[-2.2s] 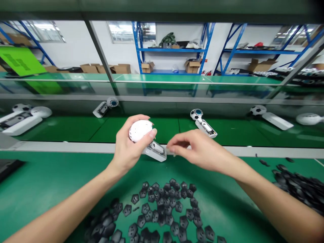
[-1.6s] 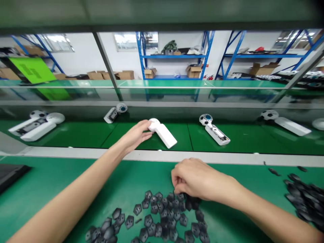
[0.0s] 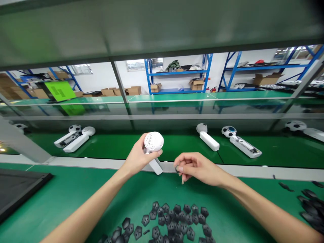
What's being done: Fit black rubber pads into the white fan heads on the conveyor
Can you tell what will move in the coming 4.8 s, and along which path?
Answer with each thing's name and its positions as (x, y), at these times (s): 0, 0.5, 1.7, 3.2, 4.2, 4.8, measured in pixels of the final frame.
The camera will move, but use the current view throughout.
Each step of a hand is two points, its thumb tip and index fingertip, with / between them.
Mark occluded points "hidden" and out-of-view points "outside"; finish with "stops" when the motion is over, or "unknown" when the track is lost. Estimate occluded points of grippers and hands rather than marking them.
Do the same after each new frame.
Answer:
white handheld fan: (153, 151) (157, 151) (149, 155) (174, 160) hidden (233, 149)
white handheld fan: (79, 140) (79, 140) (79, 140) (79, 140) (79, 140) (132, 140)
black pentagonal rubber pad: (178, 169) (176, 169) hidden (173, 161) hidden hidden
left hand: (163, 151)/(156, 139) (165, 149)/(157, 138) (165, 148)/(156, 134) (183, 161)/(168, 149) unknown
right hand: (174, 169)/(175, 169) (172, 171)/(173, 173) (182, 177)/(180, 185) (173, 164)/(178, 165) (181, 204)/(181, 207) (178, 208)/(180, 207)

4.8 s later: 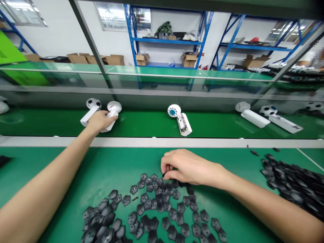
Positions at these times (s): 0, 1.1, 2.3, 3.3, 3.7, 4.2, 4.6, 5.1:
white handheld fan: (110, 116) (146, 130) (151, 139) (172, 124) (175, 121) stops
soccer-patterned handheld fan: (91, 111) (91, 111) (91, 111) (91, 111) (137, 114) (137, 117) (134, 115) (127, 118)
left hand: (123, 113)/(112, 117) (153, 114)/(150, 111) (167, 130)/(157, 119) unknown
right hand: (165, 178)/(166, 177) (164, 139)/(168, 137) (172, 133)/(162, 133) (178, 175)/(183, 181) (190, 188)/(181, 189) (184, 188)/(177, 196) (170, 168)/(171, 177) (188, 150)/(177, 158)

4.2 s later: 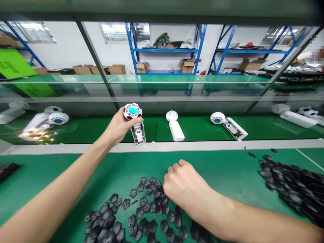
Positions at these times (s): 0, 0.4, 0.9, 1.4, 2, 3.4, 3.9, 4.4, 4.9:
white handheld fan: (175, 126) (175, 126) (175, 126) (175, 126) (175, 126) (209, 122) (217, 125) (235, 131) (235, 131)
soccer-patterned handheld fan: (135, 123) (131, 121) (121, 124) (132, 139) (149, 144) (214, 133) stops
white handheld fan with lights: (47, 127) (47, 127) (47, 127) (47, 127) (47, 127) (47, 127) (90, 120) (113, 116) (155, 134)
black pentagonal rubber pad: hidden hidden (170, 151) (172, 143) (172, 131) hidden hidden (175, 138) (172, 134)
left hand: (142, 119)/(135, 110) (141, 116)/(129, 103) (136, 116)/(120, 107) (151, 121)/(140, 118) (143, 115)/(146, 118) (114, 116)/(113, 113) unknown
right hand: (182, 191)/(175, 199) (168, 171)/(168, 180) (179, 151)/(169, 159) (176, 140)/(176, 145) (170, 128)/(174, 135) (200, 108)/(201, 111) (186, 114)/(185, 120) (173, 133)/(175, 139) (172, 130)/(174, 137)

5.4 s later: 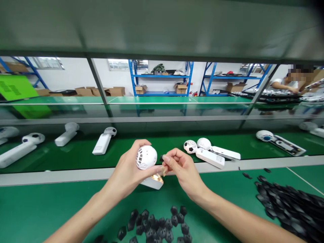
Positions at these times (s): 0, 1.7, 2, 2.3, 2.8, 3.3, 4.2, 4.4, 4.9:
white handheld fan with lights: (149, 166) (211, 139) stops
white handheld fan: (67, 134) (91, 131) (94, 128) (96, 123) (117, 144) (133, 164) (147, 172) (146, 173) (144, 174)
black pentagonal rubber pad: hidden hidden hidden hidden (175, 209) (169, 197) (155, 166) hidden hidden
left hand: (162, 166)/(151, 149) (109, 132)/(94, 130) (98, 120)/(93, 126) (92, 117)/(96, 121) (129, 136)/(123, 140) (148, 152)/(140, 146) (148, 155)/(150, 151) (160, 166)/(150, 152) (157, 167)/(149, 157)
right hand: (161, 156)/(165, 162) (167, 179)/(167, 185) (166, 200)/(163, 205) (179, 207)/(176, 211) (185, 209)/(184, 216) (184, 212)/(179, 224) (150, 164)/(158, 168) (150, 168)/(157, 174) (167, 161)/(163, 163)

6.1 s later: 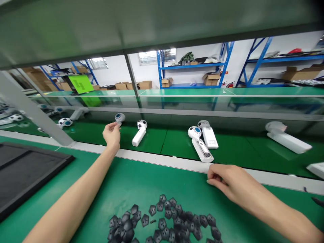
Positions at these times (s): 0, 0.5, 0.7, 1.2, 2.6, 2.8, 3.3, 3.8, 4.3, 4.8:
white handheld fan: (118, 121) (122, 124) (129, 126) (136, 130) (195, 165) (196, 166) (199, 168) (200, 168) (193, 167) (185, 158)
black pentagonal rubber pad: hidden hidden hidden hidden (211, 166) (212, 167) (208, 171) (207, 172) hidden hidden
left hand: (118, 126)/(117, 123) (125, 116)/(124, 118) (129, 120)/(126, 124) (138, 129)/(135, 127) (206, 174)/(188, 148) (203, 172)/(189, 147) (206, 174)/(194, 150) (204, 175)/(196, 151) (198, 162)/(191, 151) (189, 140)/(176, 130)
right hand: (212, 178)/(213, 185) (210, 184)/(211, 192) (213, 191)/(207, 194) (213, 182)/(203, 184) (209, 165)/(204, 166) (208, 173)/(211, 170) (204, 177)/(205, 174) (204, 178)/(210, 174) (210, 167)/(198, 167) (214, 201)/(212, 206)

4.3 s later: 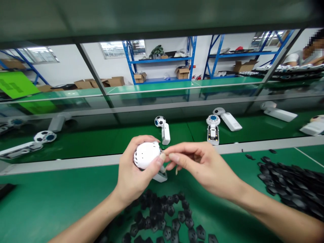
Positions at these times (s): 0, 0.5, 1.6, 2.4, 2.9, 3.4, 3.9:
white handheld fan: (150, 159) (147, 152) (174, 135) stops
white handheld fan: (58, 122) (58, 122) (58, 122) (58, 122) (114, 136) (134, 142) (160, 159)
black pentagonal rubber pad: hidden hidden hidden hidden hidden (164, 165) (165, 151)
left hand: (162, 153)/(155, 144) (154, 134)/(144, 127) (121, 133)/(121, 130) (77, 122)/(72, 121) unknown
right hand: (168, 155)/(158, 158) (182, 182)/(181, 187) (195, 189)/(193, 202) (189, 179)/(181, 185) unknown

